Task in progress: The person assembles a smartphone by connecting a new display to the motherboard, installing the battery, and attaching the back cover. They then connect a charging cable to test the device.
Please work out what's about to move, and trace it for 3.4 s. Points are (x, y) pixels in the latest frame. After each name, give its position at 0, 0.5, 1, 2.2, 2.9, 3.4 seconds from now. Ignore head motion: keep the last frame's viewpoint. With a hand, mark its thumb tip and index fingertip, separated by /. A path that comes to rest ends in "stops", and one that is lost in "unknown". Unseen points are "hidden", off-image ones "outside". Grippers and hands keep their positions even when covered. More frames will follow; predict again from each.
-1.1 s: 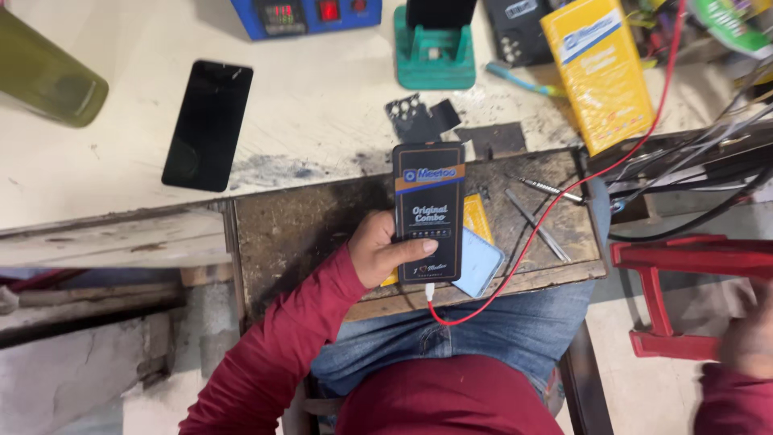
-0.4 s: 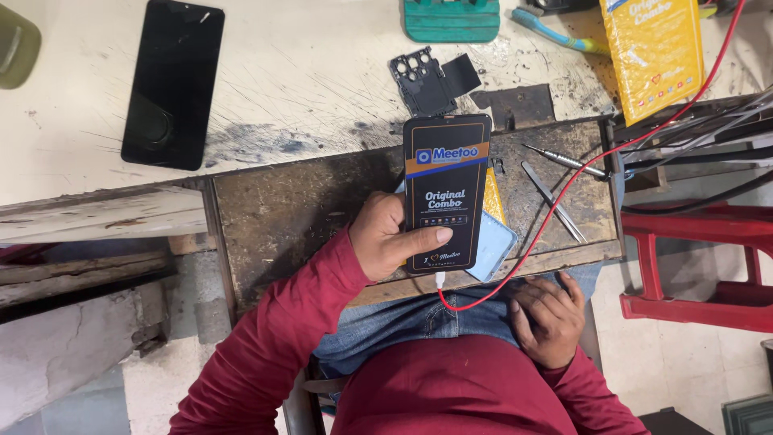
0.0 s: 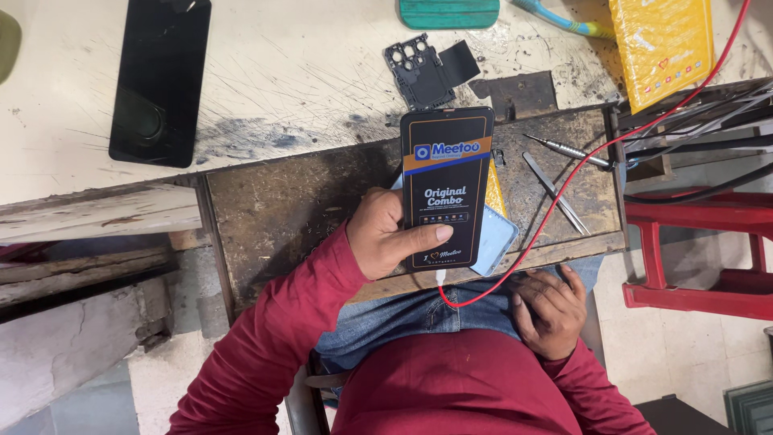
smartphone with Meetoo screen film: (444, 190) (446, 190) (444, 189) (444, 191) (445, 195) (469, 188)
red charging cable: (550, 211) (547, 212) (549, 213) (550, 212) (565, 217) (600, 213)
left hand: (447, 231)/(458, 218) (447, 232)/(457, 217) (445, 231)/(457, 216) (447, 233)/(458, 218) (452, 239)/(462, 224) (452, 234)/(461, 183)
right hand: (519, 291)/(516, 286) (518, 290)/(516, 286) (519, 291)/(517, 288) (529, 298)/(528, 295) (465, 253)/(466, 234) (493, 241)/(501, 228)

